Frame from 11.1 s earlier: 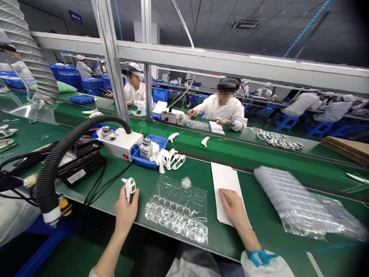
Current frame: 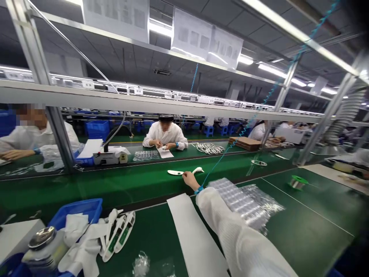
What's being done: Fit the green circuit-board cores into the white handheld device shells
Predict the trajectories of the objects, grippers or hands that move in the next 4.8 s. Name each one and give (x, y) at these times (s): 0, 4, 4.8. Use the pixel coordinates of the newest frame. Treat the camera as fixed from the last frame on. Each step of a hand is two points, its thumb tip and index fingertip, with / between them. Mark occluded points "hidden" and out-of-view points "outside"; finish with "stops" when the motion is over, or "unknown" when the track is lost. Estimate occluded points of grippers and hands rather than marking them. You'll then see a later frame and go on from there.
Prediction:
white open oval shell frame: (177, 173) (147, 218) (147, 218)

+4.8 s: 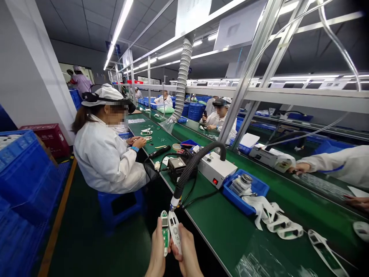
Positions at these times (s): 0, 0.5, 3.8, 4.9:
white handheld device with buttoned faceplate: (175, 232) (169, 227) outside outside
left hand: (162, 217)/(169, 234) (158, 215)/(165, 230) outside outside
right hand: (178, 220)/(172, 236) (173, 215)/(168, 228) outside outside

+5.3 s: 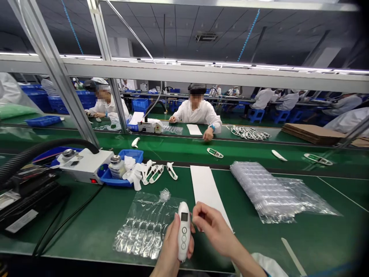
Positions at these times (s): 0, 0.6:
white handheld device with buttoned faceplate: (184, 230) (174, 244)
left hand: (178, 212)/(192, 229) (168, 223)/(183, 242)
right hand: (194, 212)/(197, 221) (178, 221)/(179, 231)

